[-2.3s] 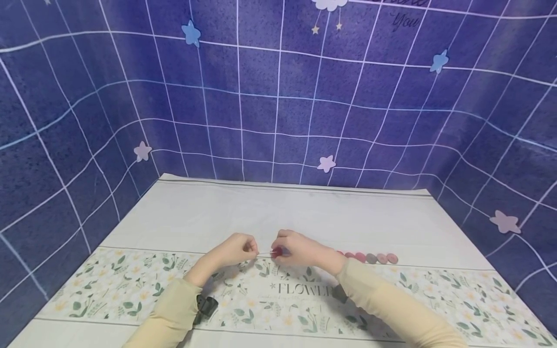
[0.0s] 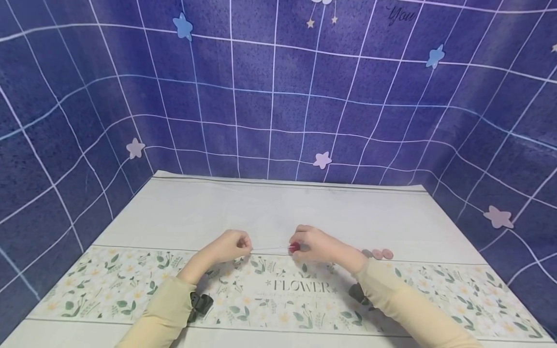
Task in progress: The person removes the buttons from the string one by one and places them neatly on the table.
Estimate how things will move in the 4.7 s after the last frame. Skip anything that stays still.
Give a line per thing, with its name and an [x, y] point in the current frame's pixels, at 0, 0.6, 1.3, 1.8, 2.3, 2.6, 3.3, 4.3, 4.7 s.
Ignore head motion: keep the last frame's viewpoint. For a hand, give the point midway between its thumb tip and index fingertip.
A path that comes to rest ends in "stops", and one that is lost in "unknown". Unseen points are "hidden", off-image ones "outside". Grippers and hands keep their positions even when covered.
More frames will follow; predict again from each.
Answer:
dark red button: [294, 248] [298, 248] [301, 249] [304, 248] [308, 246] [312, 247] [315, 247] [320, 247] [320, 248]
right hand: [286, 251] [290, 250] [292, 252] [295, 250] [299, 249] [302, 249] [306, 249] stops

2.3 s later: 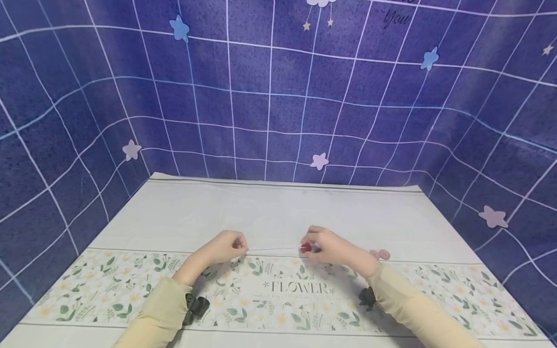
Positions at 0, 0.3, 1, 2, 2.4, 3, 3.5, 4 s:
dark red button: [305, 247] [309, 248] [312, 248] [317, 248] [317, 248] [311, 251] stops
right hand: [297, 250] [299, 250] [303, 250] [309, 249] [307, 250] [303, 253] stops

